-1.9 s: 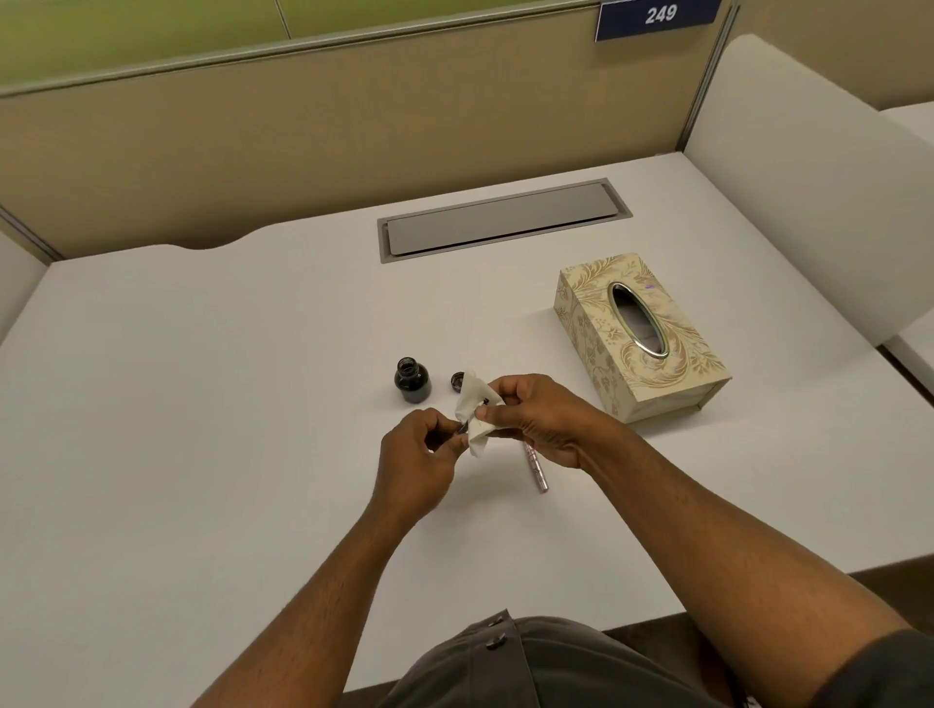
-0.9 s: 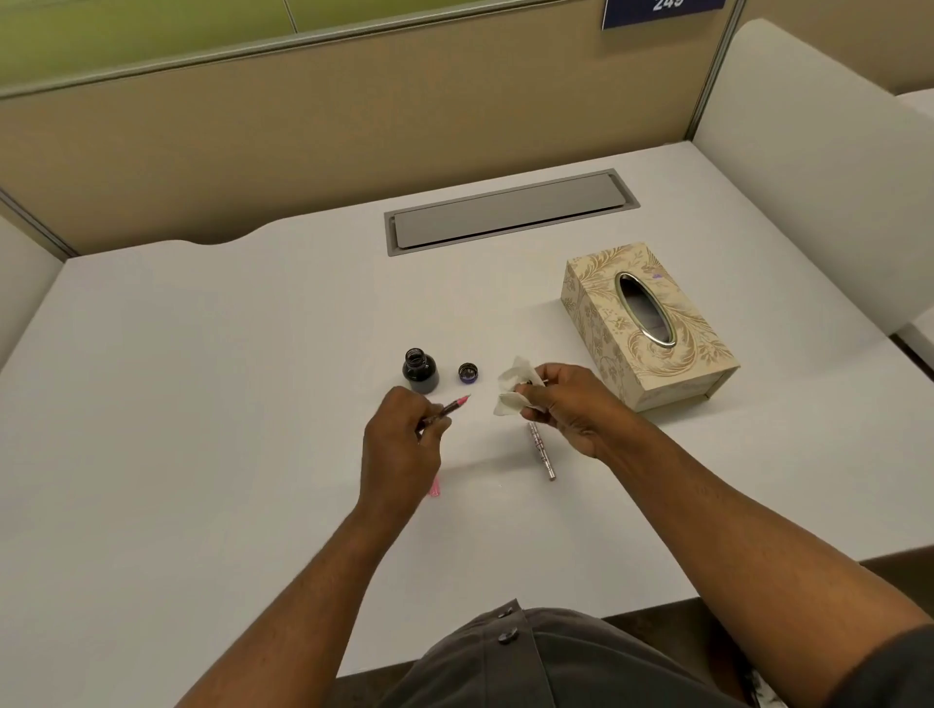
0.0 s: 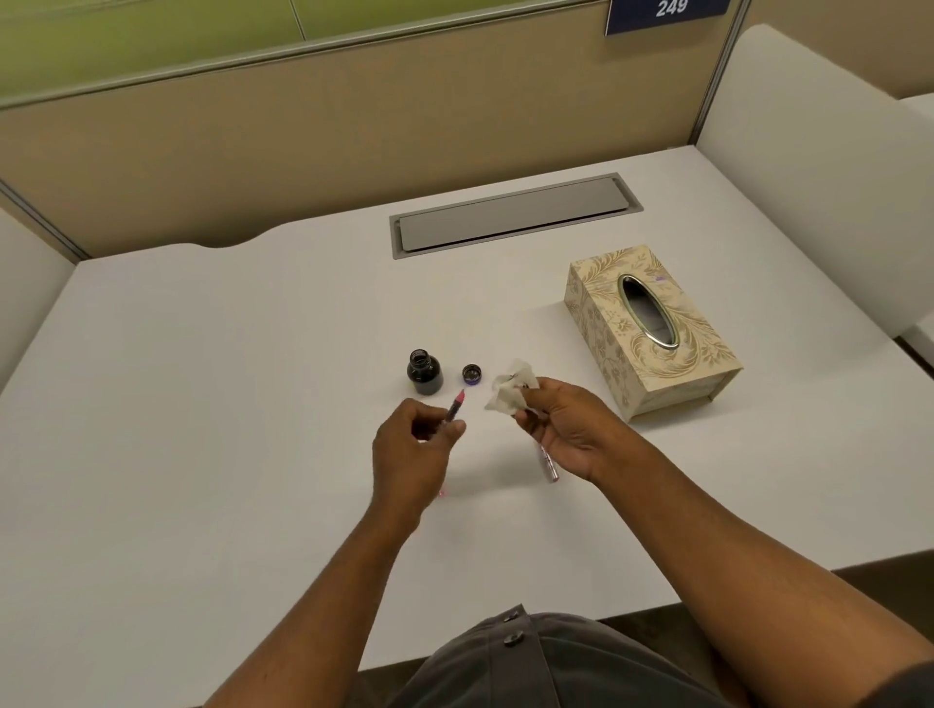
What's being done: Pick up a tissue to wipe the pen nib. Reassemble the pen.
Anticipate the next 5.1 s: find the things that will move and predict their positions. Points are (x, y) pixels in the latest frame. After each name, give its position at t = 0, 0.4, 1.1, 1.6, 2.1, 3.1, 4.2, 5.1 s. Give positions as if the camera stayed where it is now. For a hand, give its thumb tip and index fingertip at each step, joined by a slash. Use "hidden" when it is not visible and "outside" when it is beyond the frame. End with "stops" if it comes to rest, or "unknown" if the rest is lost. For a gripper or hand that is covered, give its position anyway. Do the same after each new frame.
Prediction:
white tissue: (509, 390) (464, 413) (433, 469) (430, 467) (426, 468) (444, 472) stops
pink-tipped pen nib section with ink converter: (452, 412) (447, 411) (439, 425) (439, 422) (437, 418) (452, 406) stops
silvery pink pen barrel: (549, 464) (545, 454) (540, 441) (496, 463) (474, 486) (470, 457) stops
left hand: (453, 422)/(443, 423) (455, 389)/(469, 388) (444, 404)/(447, 408) (443, 402)/(439, 416) (440, 399)/(434, 406) (460, 411)/(455, 415) stops
right hand: (514, 393)/(506, 385) (468, 426)/(478, 415) (534, 440)/(553, 446) (487, 456)/(495, 463) (467, 481)/(470, 484) (461, 442)/(460, 453) (456, 432)/(452, 445) (454, 435)/(454, 450)

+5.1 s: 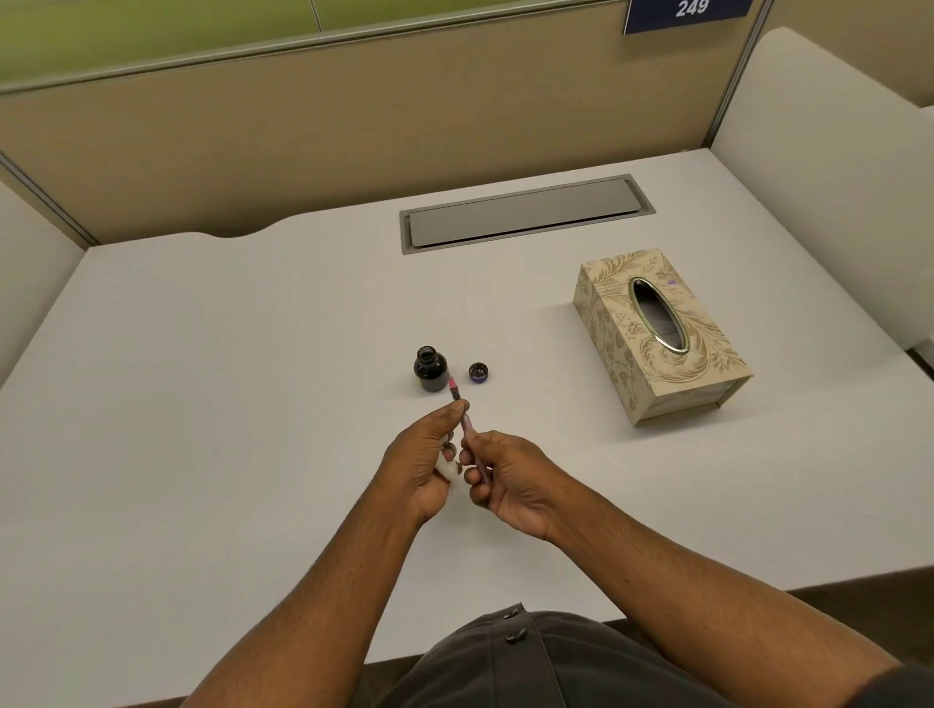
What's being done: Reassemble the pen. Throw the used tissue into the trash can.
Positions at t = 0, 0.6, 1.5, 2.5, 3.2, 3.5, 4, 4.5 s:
pink-tipped pen nib section with ink converter: (458, 400) (459, 402) (463, 406) (463, 407) (466, 410) (483, 424) (483, 432) (483, 434)
silvery pink pen barrel: (476, 451) (476, 453) (479, 454) (478, 461) (482, 463) (493, 470) (490, 455) (492, 458)
left hand: (466, 409)/(466, 408) (467, 410)/(467, 410) (468, 416)/(475, 418) (466, 417)/(474, 419) (466, 409)/(467, 416) (432, 448)/(409, 419) (408, 502)/(393, 443) (406, 500)/(394, 443)
right hand: (461, 433)/(460, 448) (469, 433)/(456, 451) (466, 424)/(456, 450) (456, 436)/(462, 453) (471, 439)/(473, 450) (484, 450)/(489, 453) (486, 453)/(494, 453) (484, 458)/(498, 457)

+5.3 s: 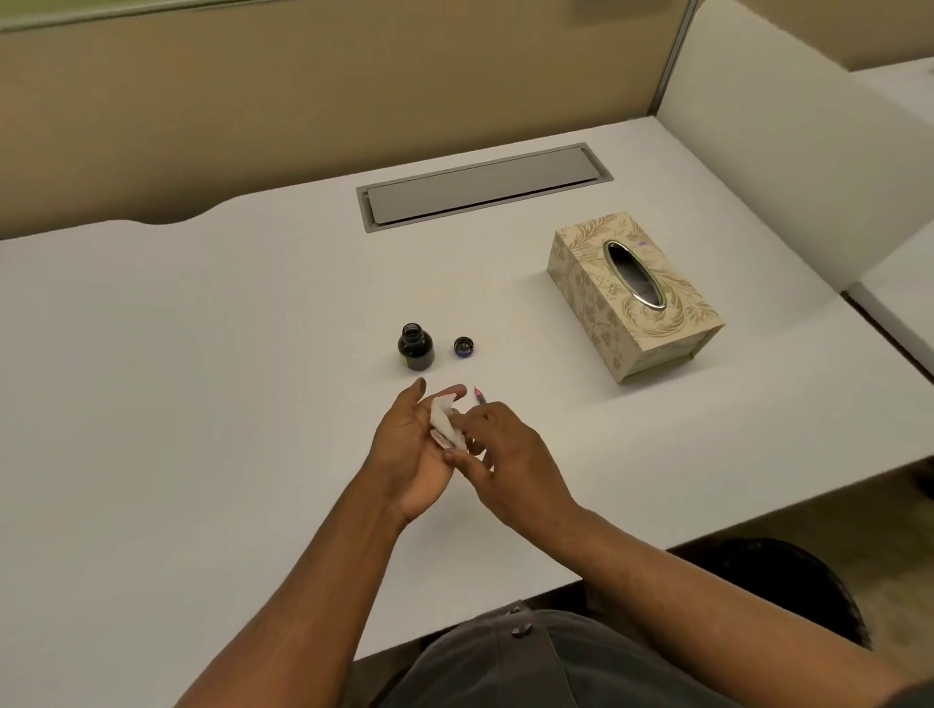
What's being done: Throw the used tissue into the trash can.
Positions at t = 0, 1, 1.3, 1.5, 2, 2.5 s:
white tissue: (447, 423) (749, 556) (913, 611) outside (931, 637) (884, 648)
left hand: (432, 381)/(476, 390) (750, 537)/(756, 535) (918, 570)/(912, 530) outside outside outside
right hand: (449, 451)/(447, 414) (757, 560)/(759, 546) (919, 627)/(928, 624) outside outside (902, 654)/(915, 654)

